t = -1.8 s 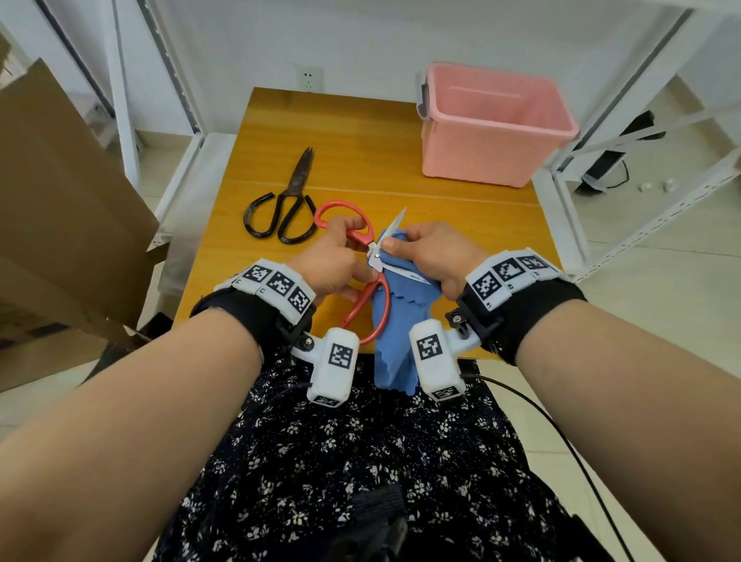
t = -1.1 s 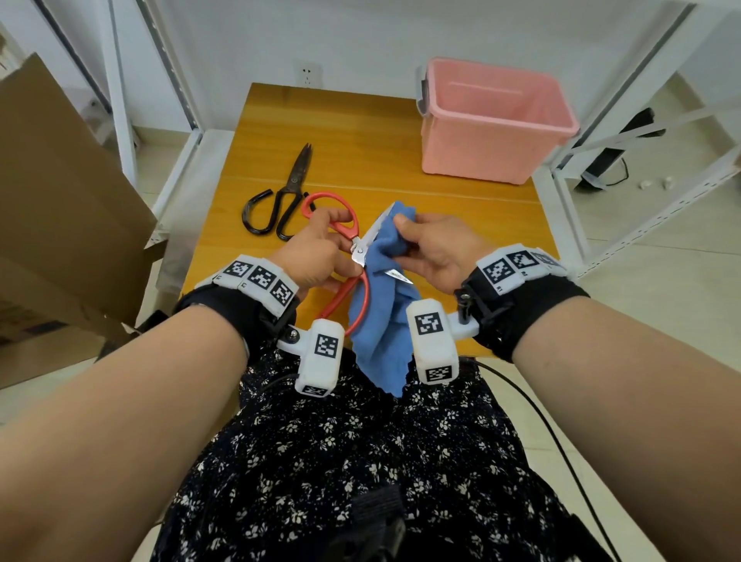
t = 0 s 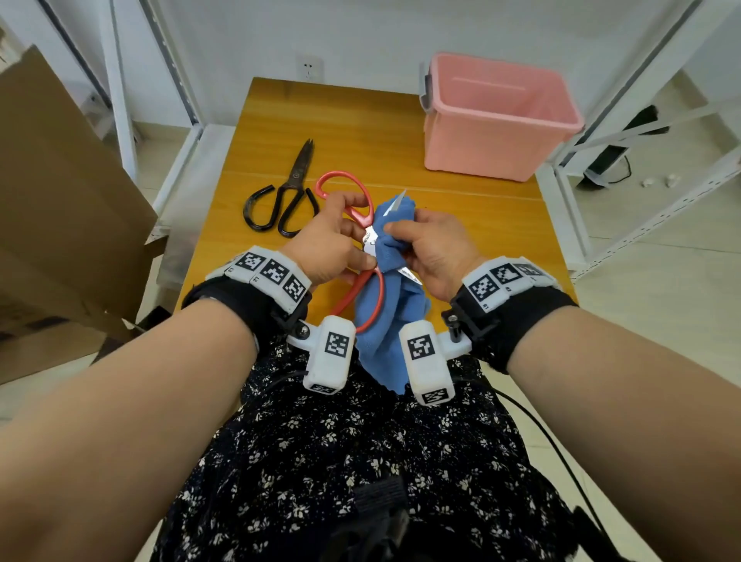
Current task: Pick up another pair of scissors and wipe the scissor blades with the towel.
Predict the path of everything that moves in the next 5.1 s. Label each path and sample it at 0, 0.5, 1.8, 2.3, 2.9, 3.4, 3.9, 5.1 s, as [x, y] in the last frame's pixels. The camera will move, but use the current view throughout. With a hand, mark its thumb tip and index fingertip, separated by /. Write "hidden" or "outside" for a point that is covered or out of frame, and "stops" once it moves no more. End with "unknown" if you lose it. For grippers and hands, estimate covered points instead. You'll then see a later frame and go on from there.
blue towel: [391, 294] [394, 293] [402, 297] [403, 288] [387, 273] [382, 280] [383, 276] [382, 284]
left hand: [368, 264]/[367, 206] [377, 266]/[382, 207] [384, 268]/[396, 206] [379, 261]/[388, 200] [371, 254]/[379, 192] [382, 263]/[386, 201] [373, 254]/[378, 194] [371, 269]/[382, 209]
right hand: [384, 234]/[383, 226] [392, 219]/[392, 219] [399, 219]/[397, 206] [414, 195]/[400, 211] [390, 205]/[383, 204] [399, 221]/[397, 218] [388, 232]/[383, 220] [391, 217]/[406, 234]

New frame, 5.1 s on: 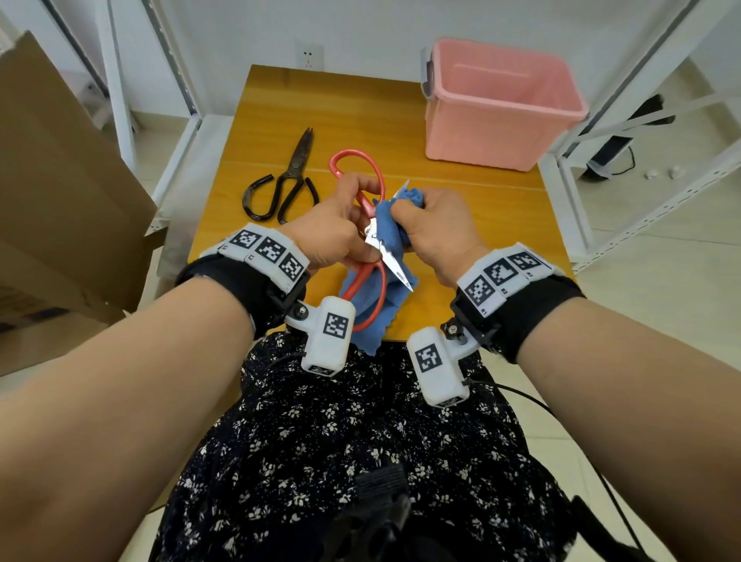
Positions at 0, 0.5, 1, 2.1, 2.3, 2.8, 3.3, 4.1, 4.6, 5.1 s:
red-handled scissors: [373, 235] [369, 244] [372, 239] [369, 235] [368, 237] [369, 233] [365, 232] [376, 247] [372, 255] [369, 260]
blue towel: [382, 273] [381, 279] [383, 278] [376, 279] [374, 280] [375, 280] [381, 274] [370, 279] [402, 246] [379, 287]
left hand: [371, 259]/[382, 198] [367, 265]/[380, 208] [370, 263]/[384, 205] [370, 258]/[375, 199] [367, 255]/[371, 198] [371, 255]/[375, 196] [366, 256]/[372, 197] [380, 262]/[378, 215] [370, 279]/[379, 226] [366, 272]/[374, 223]
right hand: [391, 205]/[406, 223] [386, 224]/[389, 236] [395, 211]/[408, 228] [380, 214]/[378, 213] [373, 217]/[370, 217] [380, 214]/[378, 217] [383, 230]/[379, 216] [382, 215]/[381, 233] [414, 176]/[405, 195] [366, 243]/[373, 238]

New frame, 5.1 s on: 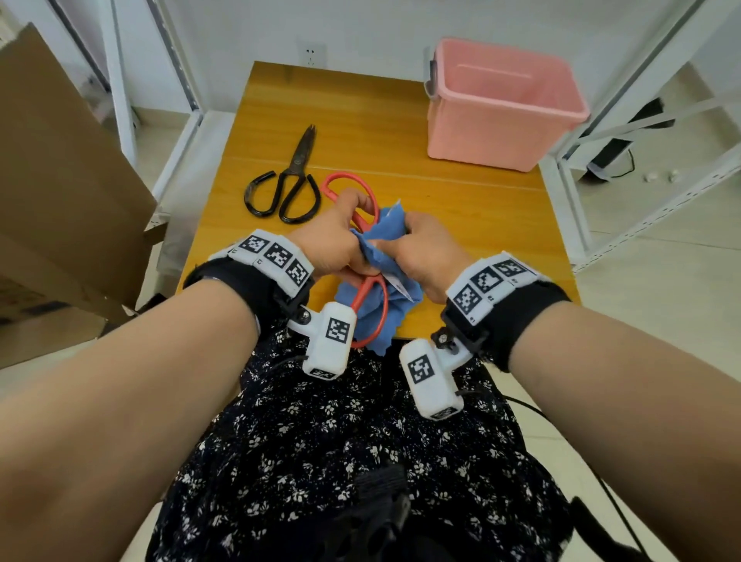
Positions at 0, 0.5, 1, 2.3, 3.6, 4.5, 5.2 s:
red-handled scissors: [370, 257] [374, 261] [364, 234] [381, 244] [382, 244] [389, 240] [365, 242]
blue towel: [380, 284] [383, 282] [400, 248] [388, 281] [398, 259] [407, 255] [391, 244]
left hand: [367, 269]/[376, 220] [365, 272]/[382, 223] [364, 260]/[372, 205] [380, 269]/[386, 217] [385, 270]/[398, 220] [396, 272]/[401, 201] [363, 267]/[373, 213]
right hand: [367, 240]/[375, 235] [367, 238]/[376, 225] [410, 228]/[408, 210] [375, 215]/[383, 229] [394, 183]/[400, 219] [405, 171]/[420, 209] [405, 185]/[392, 197]

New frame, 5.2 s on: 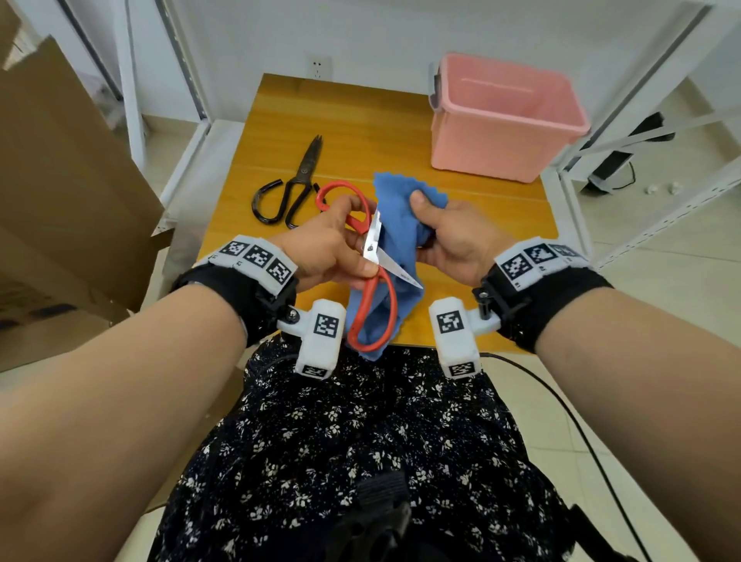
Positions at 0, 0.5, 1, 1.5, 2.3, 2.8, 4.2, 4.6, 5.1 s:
red-handled scissors: [370, 250] [379, 263] [376, 257] [363, 248] [347, 222] [338, 209] [380, 167] [383, 177] [383, 132]
blue towel: [396, 253] [385, 273] [414, 252] [397, 299] [404, 293] [408, 283] [443, 248] stops
left hand: [368, 274]/[378, 222] [378, 273]/[394, 237] [375, 283]/[387, 228] [360, 261]/[376, 213] [356, 237]/[345, 187] [357, 239]/[348, 169] [362, 194]/[381, 181] [361, 196]/[370, 196] [354, 155]/[368, 162]
right hand: [410, 195]/[397, 207] [376, 211]/[378, 230] [420, 181]/[415, 206] [361, 241]/[379, 263] [389, 237]/[390, 245] [400, 224]/[395, 222] [493, 128]/[467, 144] [453, 131]/[445, 155] [472, 116]/[454, 139]

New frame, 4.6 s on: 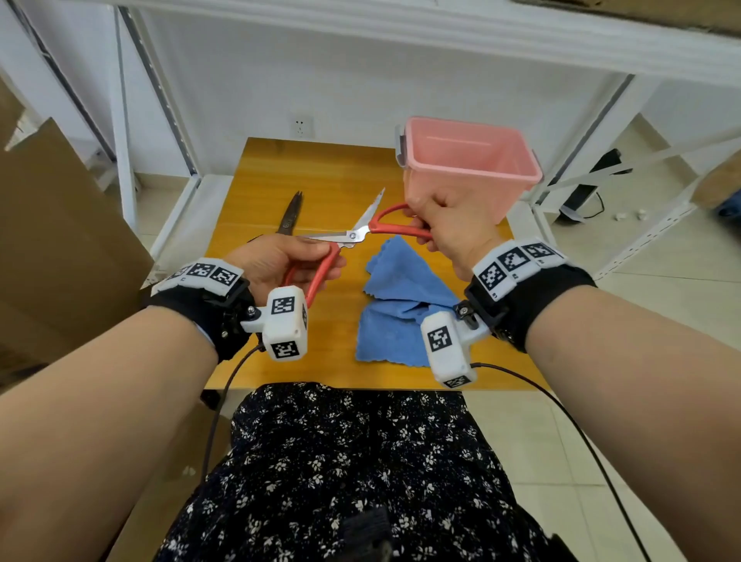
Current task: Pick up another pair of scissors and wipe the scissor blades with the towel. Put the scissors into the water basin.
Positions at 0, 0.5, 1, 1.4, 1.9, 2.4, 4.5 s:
red-handled scissors: [353, 235] [350, 197] [343, 203] [342, 206] [351, 201] [374, 210] [442, 186]
left hand: [333, 254]/[342, 253] [326, 218]/[339, 222] [320, 222]/[336, 224] [321, 224]/[337, 220] [332, 219]/[348, 213] [364, 210]/[376, 209] [413, 156]/[410, 141]
right hand: [413, 193]/[408, 213] [427, 181]/[414, 200] [387, 220]/[382, 247] [377, 231]/[374, 260] [360, 224]/[369, 243] [393, 244]/[401, 231] [462, 195]/[474, 194]

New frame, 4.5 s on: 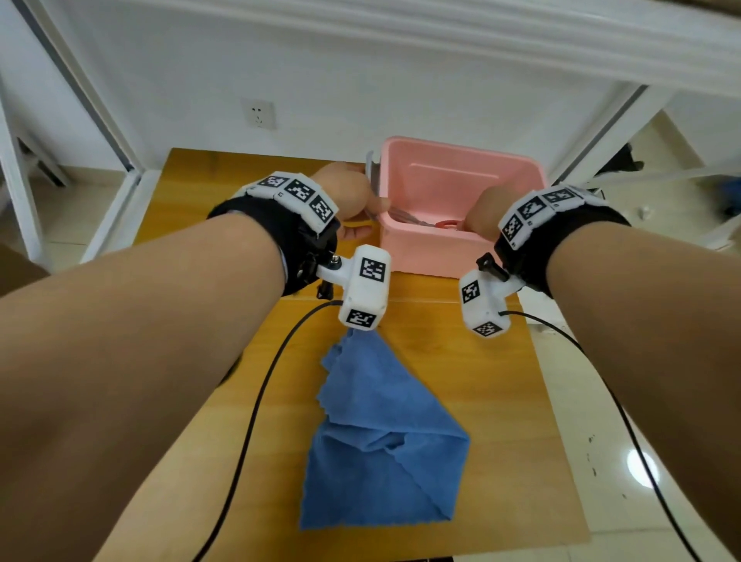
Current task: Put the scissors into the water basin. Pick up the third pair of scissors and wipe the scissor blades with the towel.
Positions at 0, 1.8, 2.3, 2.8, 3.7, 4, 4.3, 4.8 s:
black scissors: [166, 350] [166, 350] [132, 358] [127, 356] [237, 480] [237, 507] [218, 536] [207, 506]
right hand: [455, 234]/[470, 234] [255, 344]/[265, 331] [226, 353]/[241, 359] [262, 332]/[259, 330] [358, 352]/[338, 366] [354, 354]/[342, 375] [344, 370]/[334, 392] [343, 343]/[333, 365]

